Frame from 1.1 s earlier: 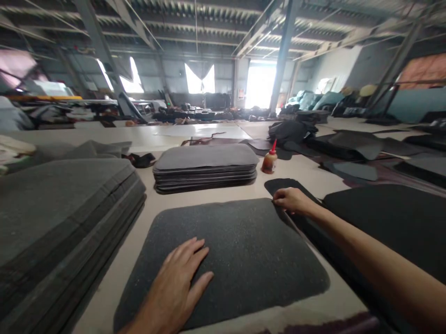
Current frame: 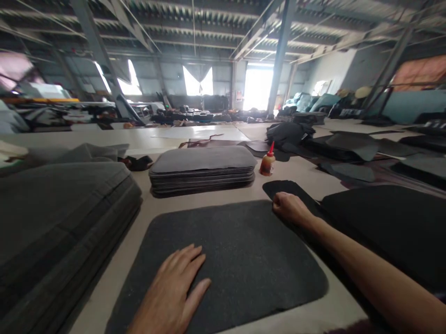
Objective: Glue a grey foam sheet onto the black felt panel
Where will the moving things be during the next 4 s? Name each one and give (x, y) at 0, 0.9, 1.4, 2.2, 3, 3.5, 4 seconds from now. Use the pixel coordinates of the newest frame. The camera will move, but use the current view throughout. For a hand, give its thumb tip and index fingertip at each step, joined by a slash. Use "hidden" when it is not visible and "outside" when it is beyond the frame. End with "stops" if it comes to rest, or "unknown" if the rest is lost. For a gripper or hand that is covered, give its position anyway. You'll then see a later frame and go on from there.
dark grey rounded foam-and-felt panel: (223, 260) (217, 263) (223, 257) (223, 258) (229, 285) (249, 308) (226, 126)
left hand: (206, 280)/(207, 258) (206, 283)/(206, 255) (216, 296)/(208, 254) (192, 231)/(189, 215) outside/(172, 303) outside (114, 92)/(127, 98)
right hand: (277, 204)/(276, 206) (252, 216)/(266, 203) (262, 275)/(262, 239) (206, 228)/(212, 208) outside/(286, 280) unknown

